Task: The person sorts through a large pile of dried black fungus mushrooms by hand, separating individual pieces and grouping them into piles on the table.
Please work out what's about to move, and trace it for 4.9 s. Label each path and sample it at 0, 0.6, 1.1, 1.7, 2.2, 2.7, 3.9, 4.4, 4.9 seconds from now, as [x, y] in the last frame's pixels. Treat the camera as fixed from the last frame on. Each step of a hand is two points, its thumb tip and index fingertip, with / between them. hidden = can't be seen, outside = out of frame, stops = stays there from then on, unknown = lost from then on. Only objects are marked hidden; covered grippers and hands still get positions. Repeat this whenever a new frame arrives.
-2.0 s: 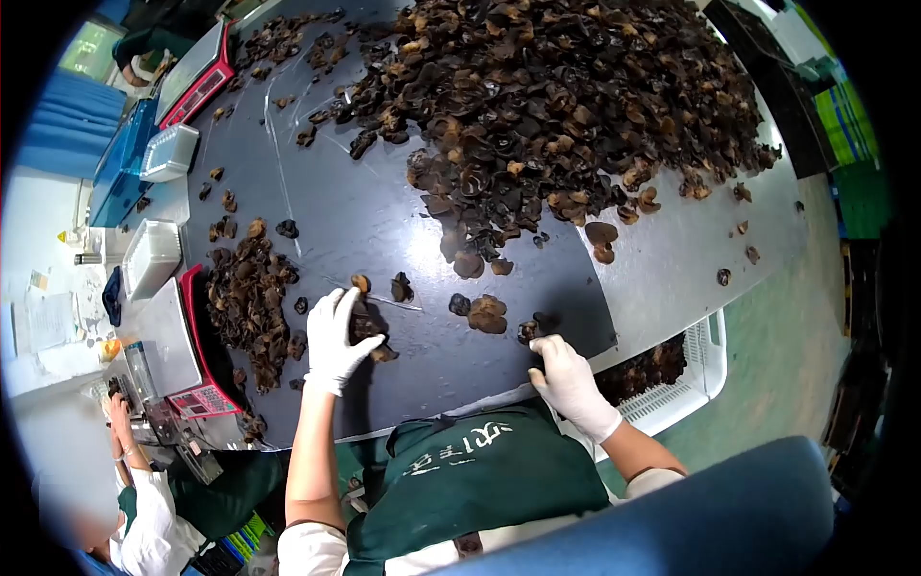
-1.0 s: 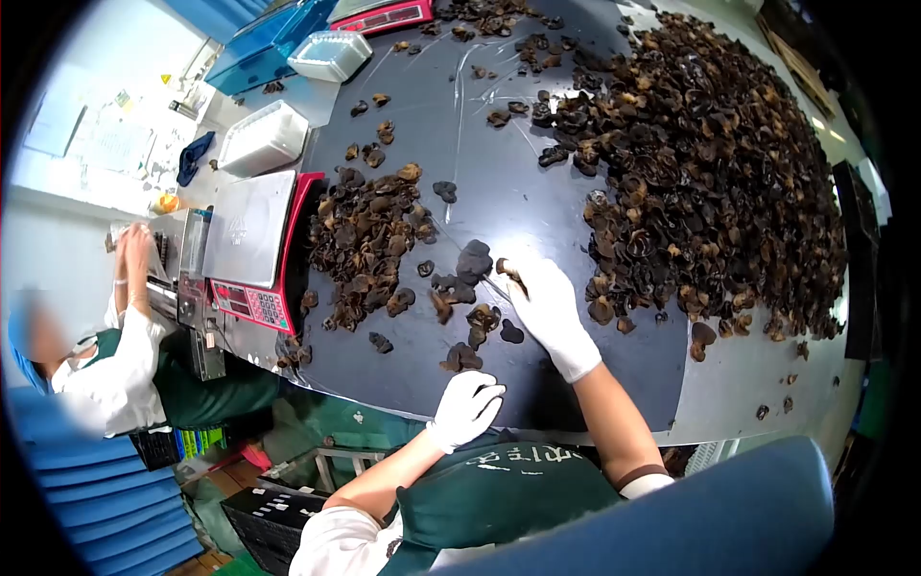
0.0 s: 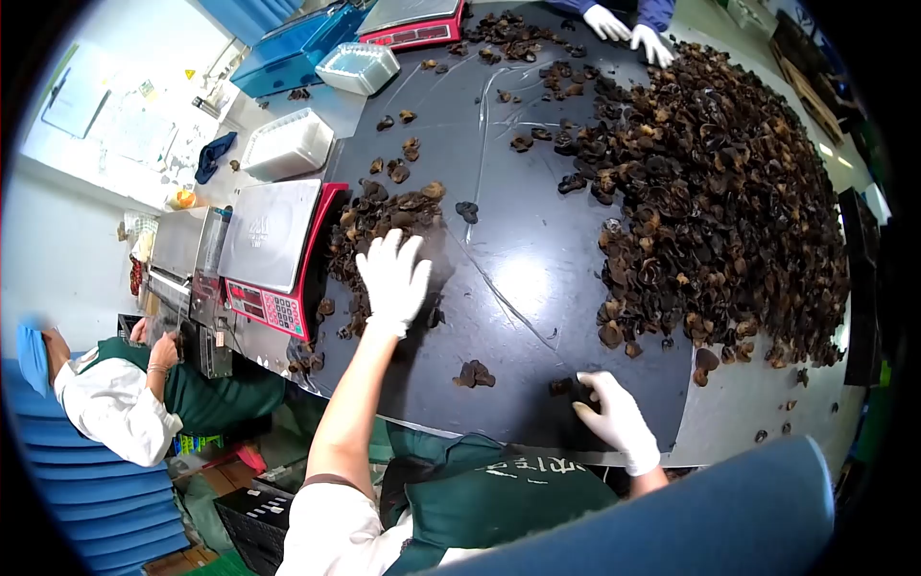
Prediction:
curled brown fungus piece: hidden hidden hidden hidden [649, 378] [669, 396] stops
left hand: [425, 263]/[418, 242] [457, 368]/[463, 351] [536, 330]/[539, 295] [609, 316]/[618, 291] [529, 390]/[542, 351] [525, 387]/[529, 370] [512, 390]/[529, 358] [467, 347]/[465, 314] [468, 308]/[460, 276]
right hand: [578, 409]/[583, 378] [490, 383]/[484, 348] [614, 342]/[629, 310] [625, 334]/[649, 300] [608, 421]/[621, 395] [577, 417]/[580, 397] [523, 399]/[532, 364] [571, 354]/[573, 340] [633, 464]/[635, 461]

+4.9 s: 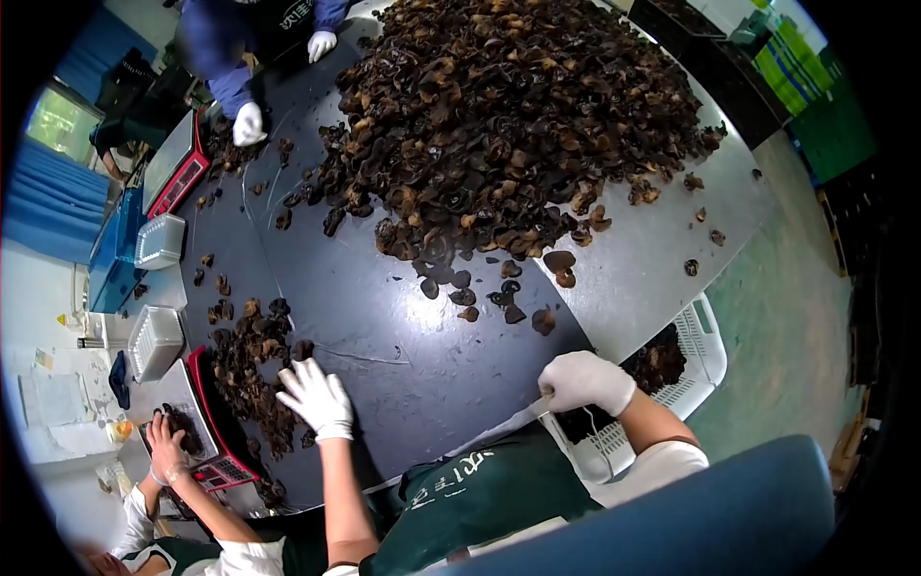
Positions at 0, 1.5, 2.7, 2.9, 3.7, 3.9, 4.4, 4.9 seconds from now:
tan ruffled fungus piece: hidden hidden hidden hidden hidden hidden [426, 346] [410, 378]
left hand: [331, 378]/[307, 359] [569, 431]/[587, 410] [488, 340]/[486, 322] [377, 269]/[356, 247] [394, 236]/[364, 210] [368, 233]/[353, 214] [340, 262]/[336, 243] [429, 379]/[421, 355]
right hand: [552, 404]/[556, 398] [601, 347]/[601, 328] [642, 218]/[654, 207] [688, 201]/[693, 196] [531, 135]/[534, 116] [456, 160]/[462, 124] [469, 189]/[464, 172] [450, 406]/[431, 374]

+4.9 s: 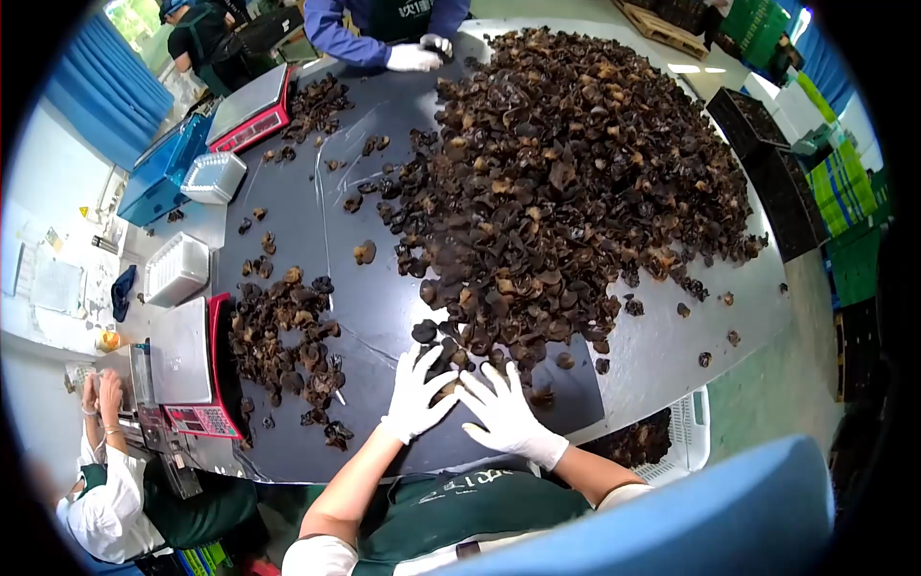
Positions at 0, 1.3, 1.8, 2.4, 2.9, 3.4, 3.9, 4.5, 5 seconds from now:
tan ruffled fungus piece: [449, 389] [334, 383] stops
left hand: [453, 395]/[455, 371] [487, 449]/[502, 432] [511, 434]/[522, 415] [515, 437]/[520, 414] [515, 429]/[524, 408] [524, 449]/[534, 435] [421, 390]/[419, 382] [438, 313]/[433, 281] [403, 396]/[406, 376]
right hand: [467, 425]/[459, 391] [501, 348]/[500, 337] [447, 347]/[442, 334] [415, 344]/[410, 340] [373, 374]/[369, 368] [657, 423]/[667, 387] [559, 412]/[561, 385] [455, 425]/[450, 401] [470, 438]/[464, 411]

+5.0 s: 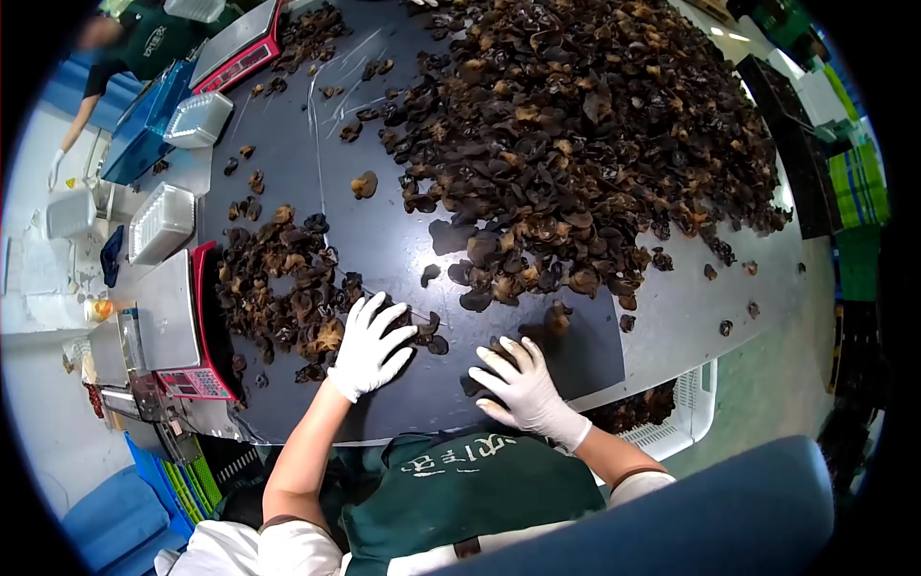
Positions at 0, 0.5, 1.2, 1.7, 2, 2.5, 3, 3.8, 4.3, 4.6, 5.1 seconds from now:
left hand: [408, 350]/[411, 328] [391, 306]/[397, 283] [388, 366]/[392, 347] [377, 343]/[376, 331] [412, 294]/[406, 282] [515, 386]/[518, 368] [405, 328]/[399, 314] [354, 315]/[358, 294] [330, 295]/[325, 278] [411, 281]/[408, 252] [306, 303]/[300, 287]
right hand: [482, 399]/[477, 369] [448, 407]/[438, 366] [432, 350]/[432, 338] [419, 342]/[414, 328] [452, 352]/[446, 344] [599, 334]/[595, 327] [534, 355]/[525, 342] [566, 341]/[567, 320] [448, 359]/[441, 345] [422, 309]/[423, 265] [506, 303]/[507, 270]

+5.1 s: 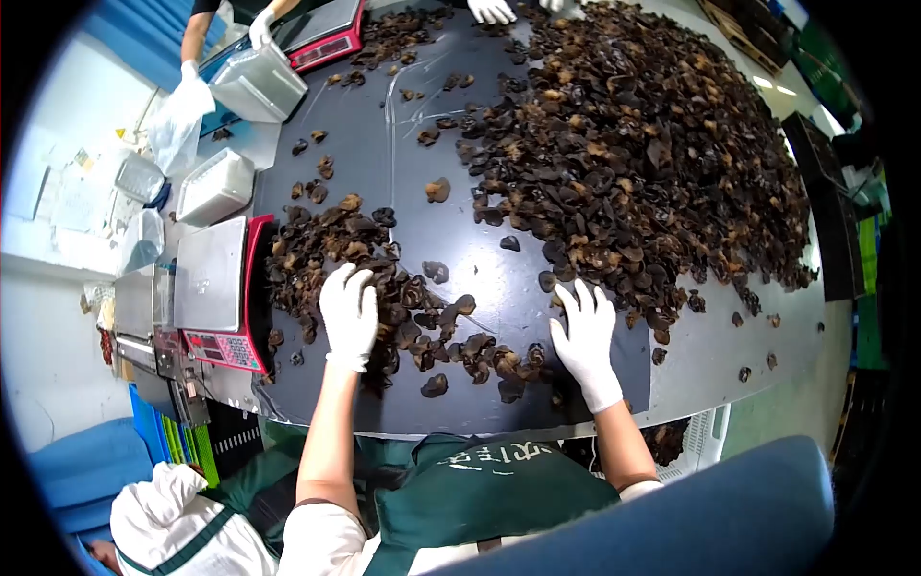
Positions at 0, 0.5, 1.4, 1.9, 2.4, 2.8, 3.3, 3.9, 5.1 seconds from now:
round brown fungus piece: [582, 348] [582, 348] [612, 388] [626, 406] stops
left hand: [368, 290]/[366, 273] [498, 420]/[505, 409] [463, 344]/[463, 336] [346, 277]/[341, 257] [466, 305]/[464, 284] [498, 366]/[515, 364] [266, 305]/[312, 273] [336, 287]/[342, 272] [447, 356]/[441, 347]
right hand: [556, 320]/[562, 290] [475, 284]/[470, 270] [498, 276]/[492, 270] [630, 394]/[633, 383] [534, 386]/[530, 372] [533, 372]/[537, 367] [487, 357]/[481, 341] [447, 359]/[435, 337] [435, 343]/[425, 331]

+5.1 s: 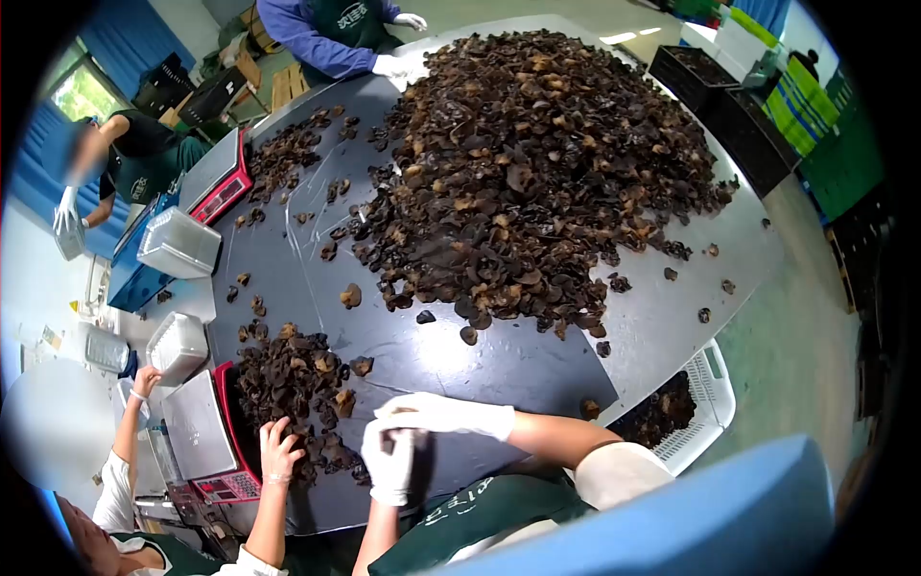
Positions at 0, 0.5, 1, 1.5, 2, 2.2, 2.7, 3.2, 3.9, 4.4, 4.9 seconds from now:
round brown fungus piece: [590, 409] [583, 406] [651, 317] stops
bunch of dark fungus pieces: hidden hidden [499, 288] [496, 328] [486, 352] [480, 380] [421, 409] hidden hidden hidden hidden
left hand: [406, 432]/[398, 426] [372, 303]/[360, 291] [426, 291]/[413, 274] [473, 371]/[473, 349] [467, 363]/[464, 338] [454, 394]/[451, 371] [421, 420]/[405, 399] [358, 413]/[347, 402] [465, 393]/[462, 369] [465, 370]/[462, 342] [388, 375]/[378, 357]
right hand: [386, 425]/[379, 418] [584, 415]/[582, 402] [567, 267]/[579, 245] [528, 349]/[527, 320] [500, 378]/[499, 344] [503, 416]/[498, 392] [430, 403]/[412, 366] [477, 389]/[473, 381] [492, 457]/[479, 434] [490, 447]/[477, 416] [538, 347]/[532, 328]

